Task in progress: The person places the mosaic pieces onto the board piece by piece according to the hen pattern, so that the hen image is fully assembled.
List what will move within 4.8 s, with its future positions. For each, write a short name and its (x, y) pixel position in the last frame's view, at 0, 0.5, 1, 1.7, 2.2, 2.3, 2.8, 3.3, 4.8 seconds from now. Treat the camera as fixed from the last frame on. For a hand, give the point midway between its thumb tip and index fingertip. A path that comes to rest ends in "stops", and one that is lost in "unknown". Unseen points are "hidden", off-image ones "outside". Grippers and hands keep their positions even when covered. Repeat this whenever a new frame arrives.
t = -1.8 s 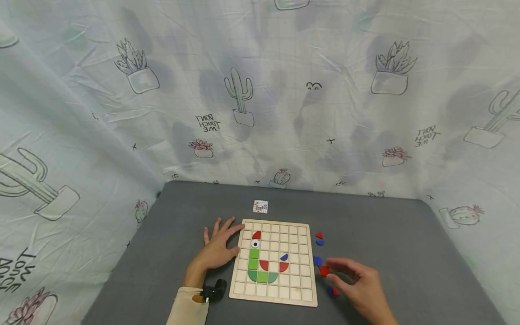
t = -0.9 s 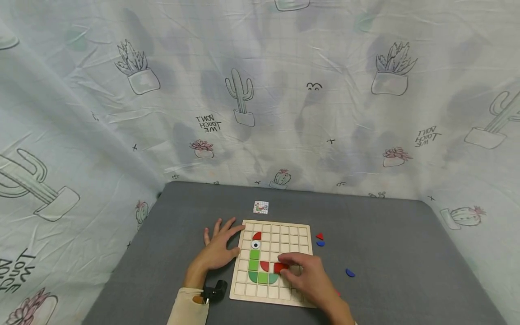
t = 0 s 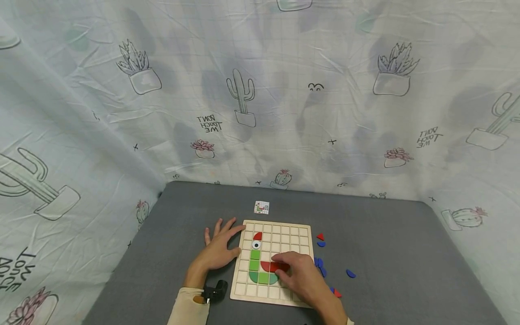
red triangle tile: (337, 293) (337, 293) (337, 293) (337, 293) (337, 293) (337, 294) (337, 297) (338, 298) (277, 286)
right hand: (271, 269) (274, 270) (312, 284) (343, 295) (331, 294) (331, 294) (333, 299) (335, 300) (273, 287)

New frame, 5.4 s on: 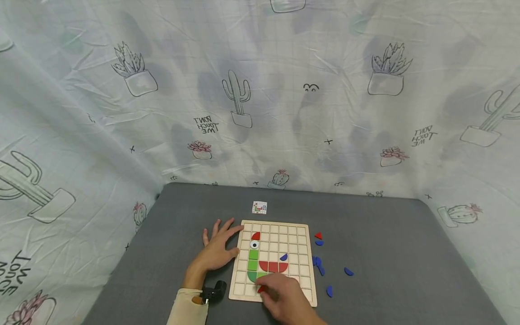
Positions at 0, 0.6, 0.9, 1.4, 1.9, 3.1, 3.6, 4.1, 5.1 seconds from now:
blue semicircle tile: (349, 272) (349, 272) (349, 272) (349, 272) (349, 272) (349, 272) (348, 272) (348, 271) (302, 253)
right hand: (254, 293) (252, 295) (252, 297) (253, 299) (254, 298) (345, 272) (350, 274) (346, 273) (301, 254)

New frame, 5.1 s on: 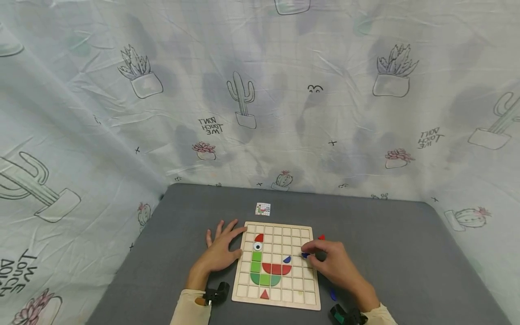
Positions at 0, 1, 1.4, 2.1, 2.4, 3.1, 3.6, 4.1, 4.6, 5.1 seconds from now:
blue semicircle tile: (306, 255) (295, 250) stops
blue semicircle tile: (333, 295) (333, 295) (333, 295) (333, 295) (333, 295) (333, 295) (326, 294) (330, 292) (315, 270) (297, 262)
right hand: (304, 256) (287, 254) (292, 252) (347, 274) (363, 285) (339, 295) (321, 297) (326, 295) (312, 274) (293, 266)

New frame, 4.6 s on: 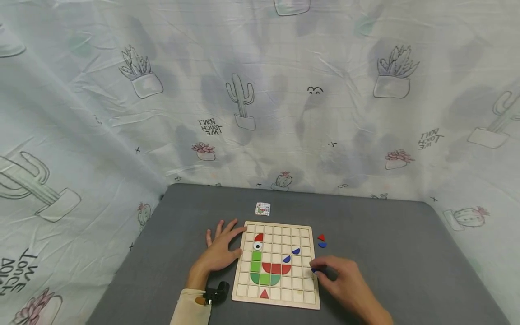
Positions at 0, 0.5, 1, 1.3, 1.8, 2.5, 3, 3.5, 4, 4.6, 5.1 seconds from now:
blue semicircle tile: (314, 270) (297, 262) stops
blue semicircle tile: (322, 246) (322, 246) (322, 246) (322, 246) (322, 246) (322, 246) (322, 246) (322, 246) (322, 246) (322, 249) (318, 258)
right hand: (312, 273) (293, 266) (291, 264) (290, 265) (301, 264) (354, 283) (353, 270) (335, 254) (320, 246) (319, 249) (315, 262)

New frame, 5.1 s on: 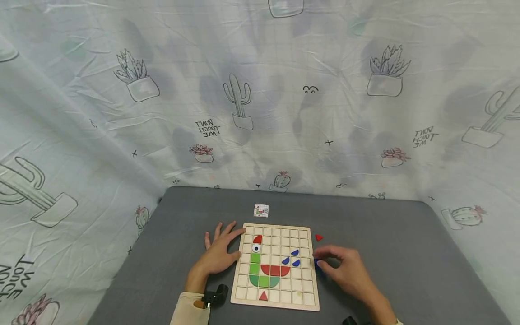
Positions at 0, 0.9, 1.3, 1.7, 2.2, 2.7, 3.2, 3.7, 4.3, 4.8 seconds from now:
blue semicircle tile: (317, 258) (295, 275) stops
right hand: (313, 262) (291, 279) (289, 281) (292, 280) (322, 282) (350, 290) (333, 282) (321, 284) (321, 284) (317, 277)

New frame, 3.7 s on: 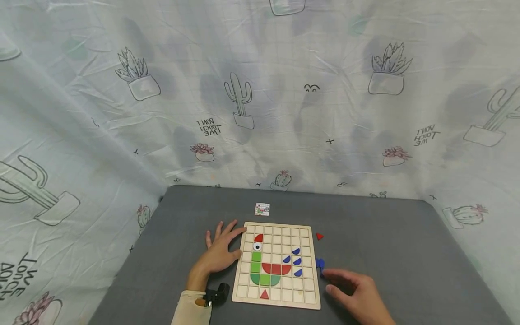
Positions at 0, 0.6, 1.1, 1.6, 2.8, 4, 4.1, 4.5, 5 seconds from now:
blue semicircle tile: (323, 274) (325, 279) (327, 282) (329, 284) (329, 268) (306, 249) stops
right hand: (322, 282) (322, 282) (318, 276) (329, 289) (325, 271) (301, 252) (301, 252) (303, 252) (320, 261)

